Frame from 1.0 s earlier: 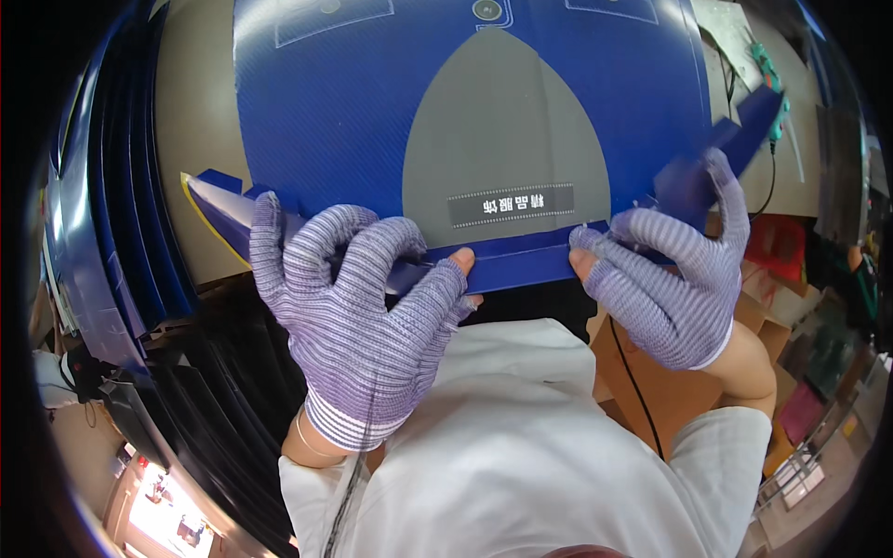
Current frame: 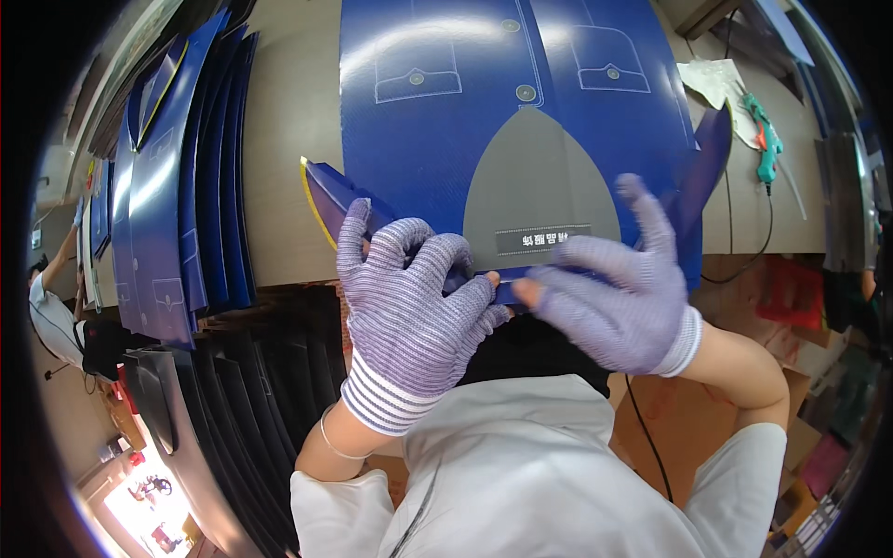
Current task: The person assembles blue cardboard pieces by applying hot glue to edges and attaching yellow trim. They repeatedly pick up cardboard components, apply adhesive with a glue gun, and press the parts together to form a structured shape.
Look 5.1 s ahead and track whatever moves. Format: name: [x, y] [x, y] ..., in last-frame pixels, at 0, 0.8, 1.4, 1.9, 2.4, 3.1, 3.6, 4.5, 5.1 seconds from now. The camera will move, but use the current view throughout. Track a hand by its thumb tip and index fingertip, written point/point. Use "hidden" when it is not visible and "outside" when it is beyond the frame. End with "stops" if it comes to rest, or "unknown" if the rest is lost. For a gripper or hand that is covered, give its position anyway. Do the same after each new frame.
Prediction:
blue shirt-shaped cardboard with collar: [527, 112] [531, 129] [531, 80] [534, 70] [545, 113] [527, 111] [543, 98] [531, 130] [500, 150]
teal hot glue gun: [765, 135] [765, 135] [765, 135] [765, 135] [765, 135] [765, 135] [765, 135] [808, 132] [549, 265]
left hand: [488, 317]/[481, 290] [367, 245]/[355, 195] [440, 139]/[423, 88] [492, 93]/[458, 96] [525, 122]/[474, 130] [427, 205]/[446, 142] [434, 225]/[435, 142] [405, 217]/[361, 152] [366, 229]/[330, 160]
right hand: [547, 301]/[529, 295] [699, 211]/[684, 193] [609, 164]/[612, 98] [590, 145]/[592, 103] [566, 129]/[585, 125] [598, 206]/[587, 153] [770, 146]/[782, 163] [815, 108]/[793, 74] [552, 316]/[576, 257]

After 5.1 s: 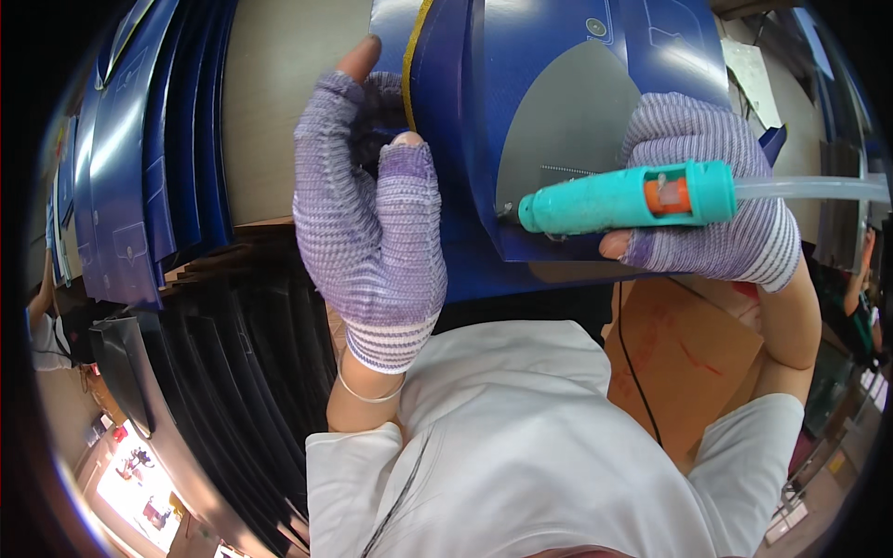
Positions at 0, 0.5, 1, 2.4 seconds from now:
blue shirt-shaped cardboard with collar: [586, 63] [573, 53] [577, 47] [577, 32]
teal hot glue gun: [635, 198] [627, 190] [626, 182] [652, 109]
left hand: [398, 134]/[356, 47] [398, 144]/[331, 69] [444, 143]/[364, 62] [458, 163]/[441, 59]
right hand: [600, 258]/[627, 197] [599, 247]/[612, 178] [611, 245]/[626, 168] [607, 178]/[614, 147]

